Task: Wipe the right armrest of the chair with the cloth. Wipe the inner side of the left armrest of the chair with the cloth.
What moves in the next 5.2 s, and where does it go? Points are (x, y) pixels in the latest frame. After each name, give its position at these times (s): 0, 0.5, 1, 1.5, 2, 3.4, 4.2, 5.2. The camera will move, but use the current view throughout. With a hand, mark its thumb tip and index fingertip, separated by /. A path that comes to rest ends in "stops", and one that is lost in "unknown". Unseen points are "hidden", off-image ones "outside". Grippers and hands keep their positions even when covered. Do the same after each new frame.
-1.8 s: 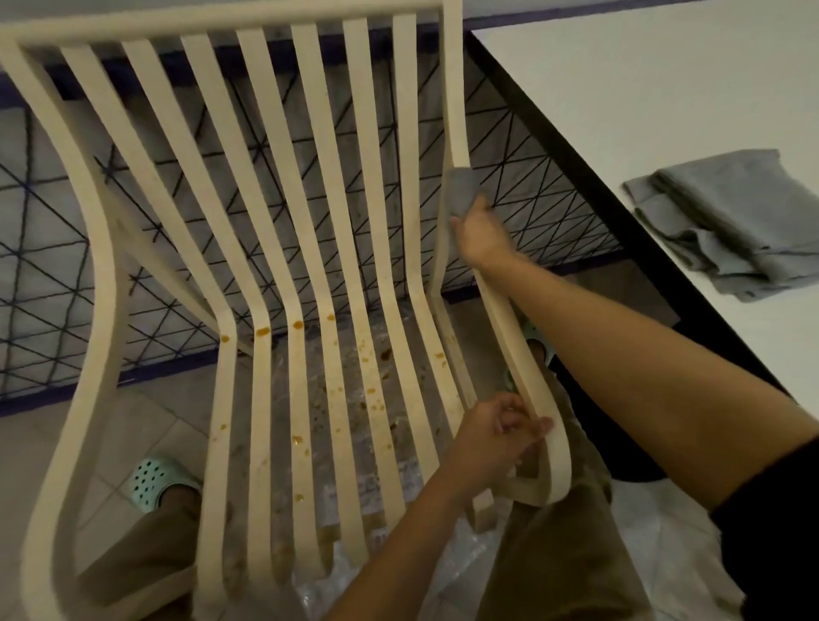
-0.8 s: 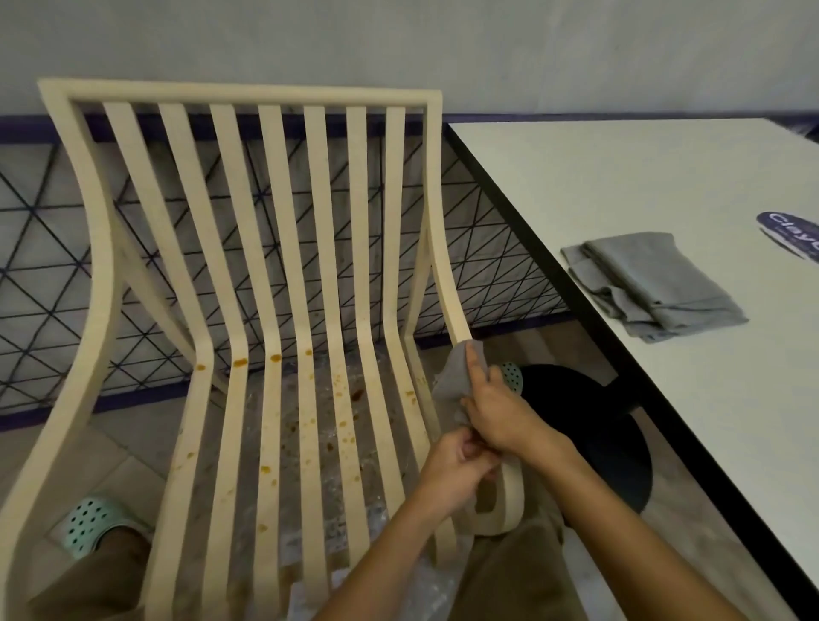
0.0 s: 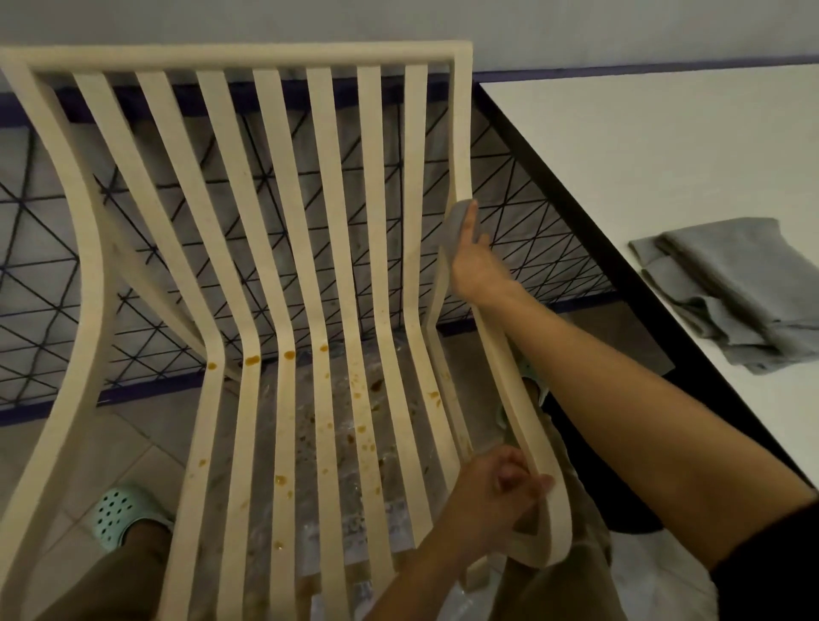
small gray cloth: (456, 227) (457, 267) (502, 374) (472, 448) (339, 556) (154, 538) (194, 528) (216, 373)
left hand: (553, 483)/(541, 475) (553, 472)/(544, 477) (544, 459)/(547, 450) (440, 498)/(455, 483) (356, 562)/(357, 536) (156, 528)/(157, 521) (203, 513)/(202, 520) (213, 372)/(218, 386)
right hand: (457, 273)/(476, 202) (462, 310)/(473, 238) (511, 393)/(522, 335) (480, 481)/(466, 423) (341, 603)/(329, 523) (240, 471)/(228, 456) (237, 398)/(268, 385) (243, 392)/(251, 391)

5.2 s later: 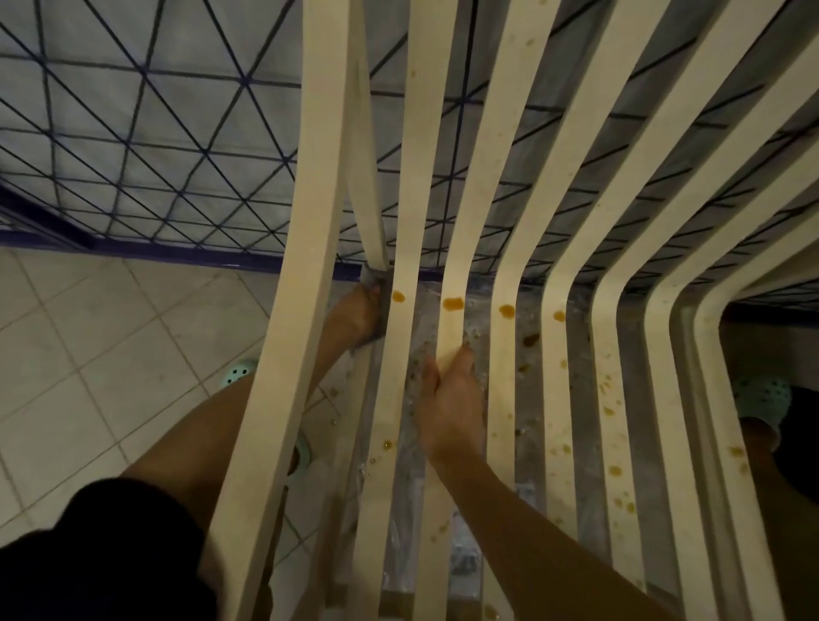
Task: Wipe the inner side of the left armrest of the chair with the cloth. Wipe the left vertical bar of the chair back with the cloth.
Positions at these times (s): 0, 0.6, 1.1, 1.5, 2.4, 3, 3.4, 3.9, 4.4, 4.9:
small gray cloth: (374, 292) (353, 435) (340, 498) (364, 362) hidden hidden (115, 609) outside outside outside
left hand: (372, 291)/(371, 307) (348, 433)/(351, 432) (339, 491)/(343, 481) (365, 355)/(356, 366) unknown
right hand: (432, 356)/(441, 357) (432, 354)/(453, 347) (431, 355)/(448, 350) (431, 356)/(444, 354) (435, 355)/(449, 355) (436, 498)/(439, 456) outside outside outside outside

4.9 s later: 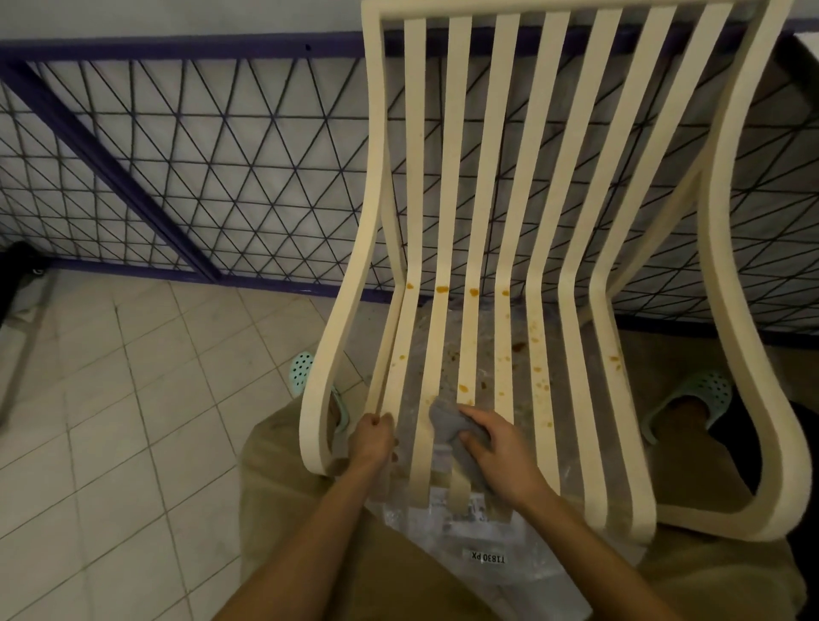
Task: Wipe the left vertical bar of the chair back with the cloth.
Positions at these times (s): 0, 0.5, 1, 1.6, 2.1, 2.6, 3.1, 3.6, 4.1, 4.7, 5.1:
small gray cloth: (454, 430) (385, 405) (382, 346) (388, 388) (397, 333) (381, 407) (395, 346) (391, 360) (394, 397) (400, 308) (407, 284)
left hand: (386, 416)/(388, 422) (379, 417)/(374, 419) (367, 410)/(381, 433) (367, 411)/(381, 434) (368, 411)/(383, 434) (373, 418)/(375, 426) (372, 413)/(388, 439) (370, 414)/(383, 440) (374, 369)/(389, 396) (384, 364)/(394, 392) (383, 357)/(400, 393)
right hand: (460, 427)/(452, 401) (386, 410)/(377, 399) (385, 341)/(384, 337) (396, 390)/(396, 386) (409, 339)/(402, 327) (389, 415)/(391, 409) (412, 349)/(397, 337) (401, 366)/(395, 354) (402, 401)/(388, 386) (409, 310)/(403, 305) (418, 283)/(408, 277)

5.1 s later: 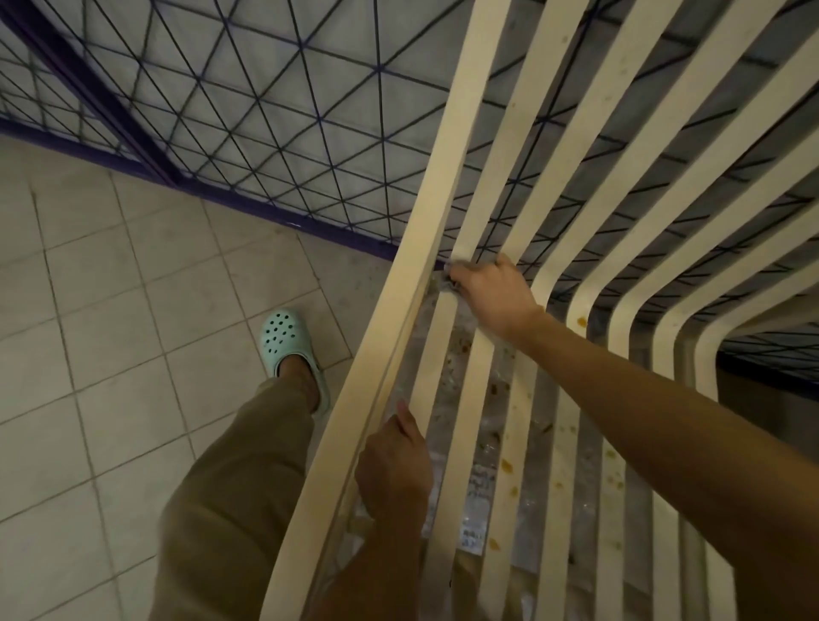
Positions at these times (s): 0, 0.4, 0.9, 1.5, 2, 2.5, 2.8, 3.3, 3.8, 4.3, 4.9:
small gray cloth: (448, 277) (452, 274) (439, 318) (433, 338) (445, 296) (433, 420) (524, 288) outside outside (517, 39) outside
left hand: (404, 402)/(414, 441) (401, 411)/(401, 412) (401, 399)/(420, 448) (400, 407)/(418, 451) (398, 402)/(414, 440) (398, 414)/(399, 418) (470, 345)/(468, 314) (501, 92)/(468, 5) (488, 54)/(473, 16) (480, 56)/(472, 13) (483, 59)/(472, 21)
right hand: (465, 279)/(451, 267) (468, 284)/(455, 272) (448, 320)/(441, 303) (451, 350)/(440, 342) (459, 302)/(448, 291) (436, 421)/(428, 413) (526, 309)/(506, 274) outside outside (541, 80)/(517, 54) (590, 14)/(579, 15)

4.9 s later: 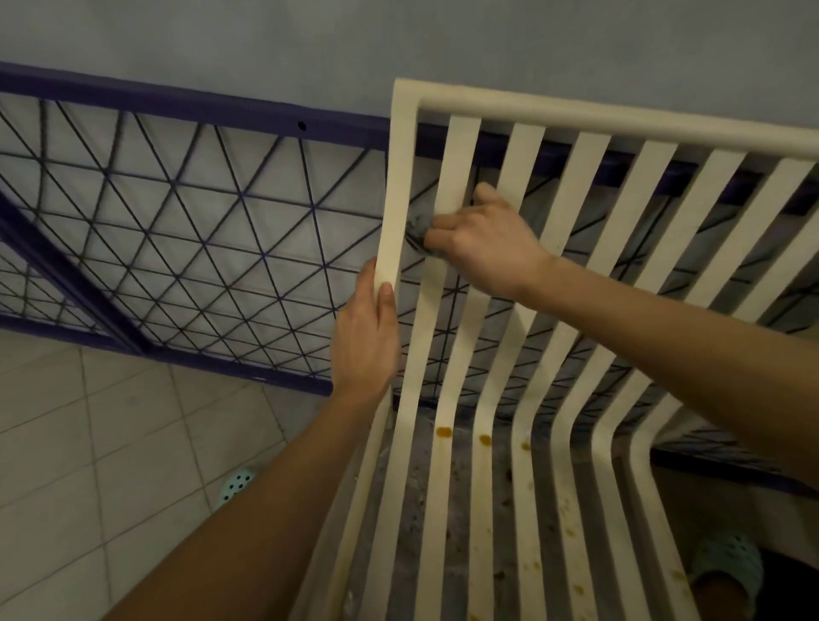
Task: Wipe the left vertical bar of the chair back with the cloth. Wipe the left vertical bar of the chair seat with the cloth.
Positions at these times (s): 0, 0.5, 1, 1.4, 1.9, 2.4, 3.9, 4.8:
small gray cloth: (421, 232) (410, 327) (394, 388) (393, 422) (380, 494) (358, 610) outside outside
left hand: (386, 282)/(378, 256) (386, 277)/(386, 269) (384, 279)/(386, 271) (383, 277)/(384, 268) (380, 319)/(376, 296) (348, 482)/(336, 411) outside outside
right hand: (455, 247)/(448, 249) (442, 343)/(419, 335) (410, 403)/(391, 383) (411, 463)/(388, 414) (394, 546)/(373, 495) outside outside outside

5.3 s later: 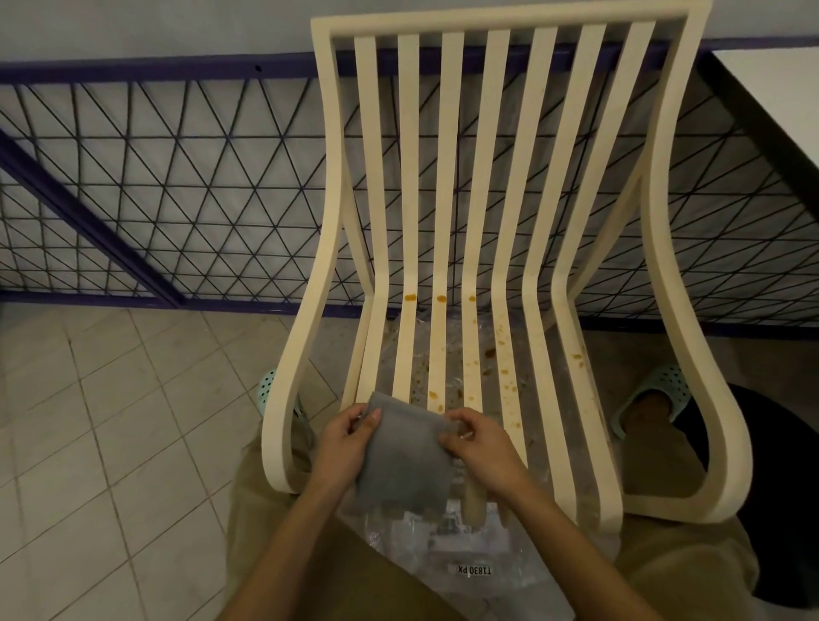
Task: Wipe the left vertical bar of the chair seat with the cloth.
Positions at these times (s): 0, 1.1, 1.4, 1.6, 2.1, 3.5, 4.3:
small gray cloth: (406, 456) (395, 406) (394, 398) (396, 388) (396, 379) (401, 361) (407, 311)
left hand: (378, 412)/(386, 411) (361, 391)/(370, 404) (360, 390)/(363, 408) (360, 388)/(364, 407) (360, 386)/(366, 406) (370, 340)/(371, 356) (370, 337)/(375, 356)
right hand: (439, 431)/(433, 421) (395, 402)/(397, 402) (396, 393)/(395, 400) (397, 379)/(396, 384) (398, 371)/(398, 374) (405, 359)/(401, 363) (412, 306)/(411, 315)

